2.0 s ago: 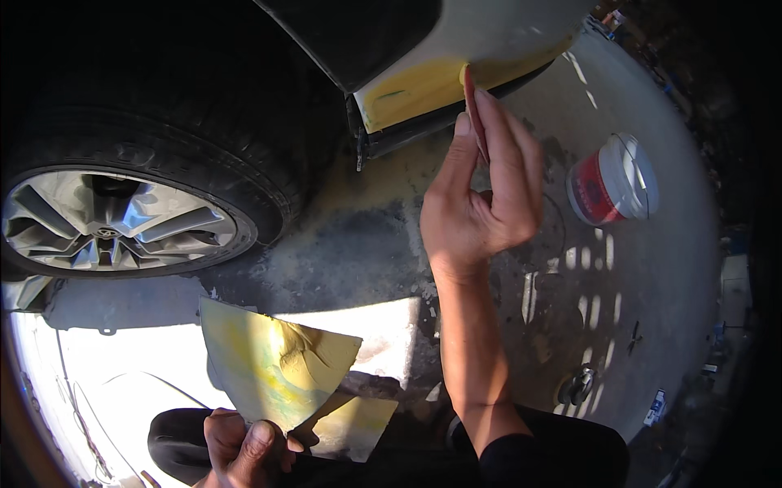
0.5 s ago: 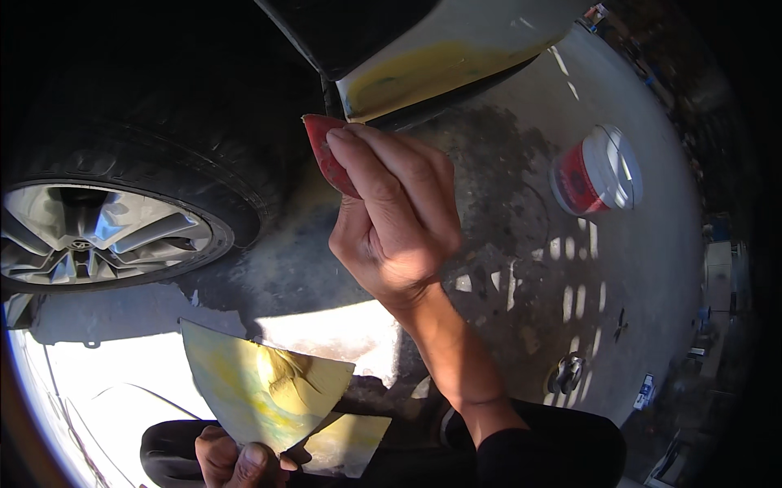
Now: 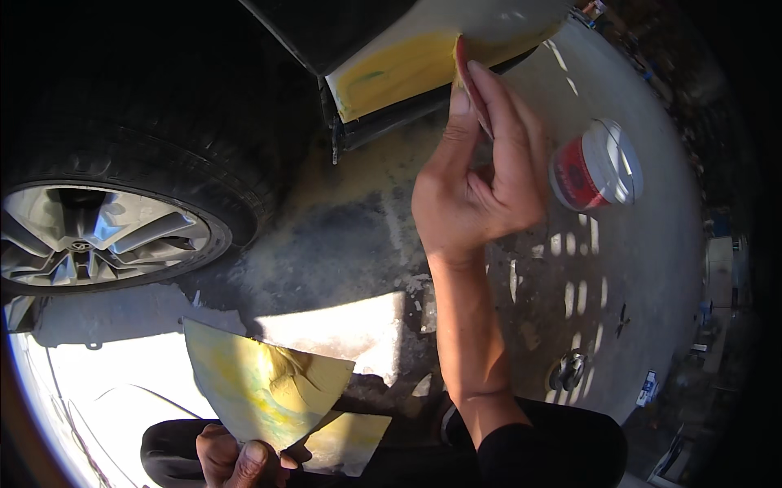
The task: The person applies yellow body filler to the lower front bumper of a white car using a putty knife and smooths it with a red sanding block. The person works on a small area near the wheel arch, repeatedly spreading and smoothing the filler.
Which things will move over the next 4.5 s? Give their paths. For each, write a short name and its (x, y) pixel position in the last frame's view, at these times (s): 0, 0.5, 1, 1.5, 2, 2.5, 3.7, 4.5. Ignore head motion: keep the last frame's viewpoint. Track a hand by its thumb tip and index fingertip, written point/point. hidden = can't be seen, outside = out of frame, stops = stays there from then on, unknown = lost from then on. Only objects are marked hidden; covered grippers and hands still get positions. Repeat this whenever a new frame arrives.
red plastic filler spreader: (472, 85) (298, 168) (360, 169) (343, 161) (332, 158) (378, 177) (359, 141) (391, 160)
wide putty knives with yellow filler: (269, 386) (265, 384) (261, 376) (259, 379) (258, 380) (268, 376) (257, 369) (268, 359)
left hand: (253, 447)/(287, 464) (250, 446)/(286, 464) (249, 442)/(285, 457) (245, 442)/(281, 454) (240, 440)/(275, 448) (253, 443)/(287, 455) (245, 435)/(278, 446) (262, 420)/(293, 440)
right hand: (463, 90)/(479, 63) (344, 170)/(318, 144) (385, 154)/(384, 150) (367, 152)/(368, 141) (363, 146)/(364, 133) (407, 172)/(409, 158) (393, 124)/(380, 126) (421, 154)/(413, 148)

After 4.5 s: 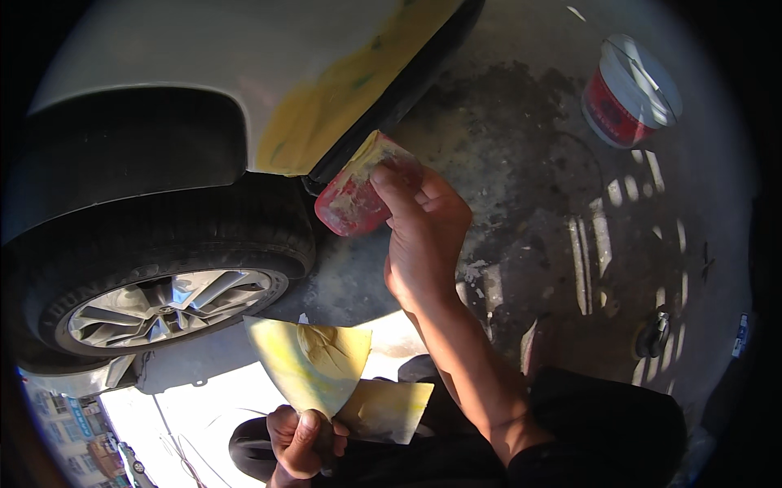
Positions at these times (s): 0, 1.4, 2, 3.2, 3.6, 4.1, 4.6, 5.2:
red plastic filler spreader: (362, 185) (350, 155) (319, 145) (375, 185) (394, 274) (389, 283) (394, 330) (393, 207)
wide putty knives with yellow filler: (314, 367) (327, 362) (327, 367) (326, 354) (346, 346) (337, 332) (313, 331) (316, 352)
left hand: (305, 414)/(341, 432) (318, 410)/(355, 428) (319, 416)/(357, 432) (324, 407)/(356, 422) (328, 413)/(366, 431) (335, 397)/(365, 416) (307, 395)/(348, 416) (309, 418)/(350, 436)
right hand: (384, 170)/(381, 165) (372, 135)/(364, 143) (332, 116)/(328, 108) (387, 178)/(377, 151) (401, 285)/(380, 273) (416, 286)/(393, 290) (425, 329)/(412, 318) (410, 182)/(403, 163)

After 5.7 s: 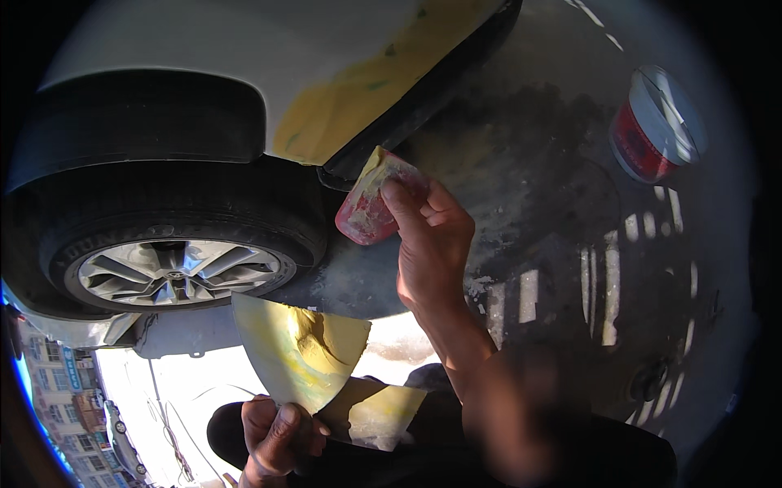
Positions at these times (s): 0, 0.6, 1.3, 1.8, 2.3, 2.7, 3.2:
red plastic filler spreader: (378, 198) (353, 188) (327, 176) (307, 170) (348, 180) (342, 169) (323, 149)
right hand: (393, 186)/(389, 173) (372, 173)/(367, 167) (352, 146)/(339, 158) (318, 147)/(322, 133) (369, 165)/(367, 171) (370, 145)/(361, 150) (347, 140)/(349, 122)

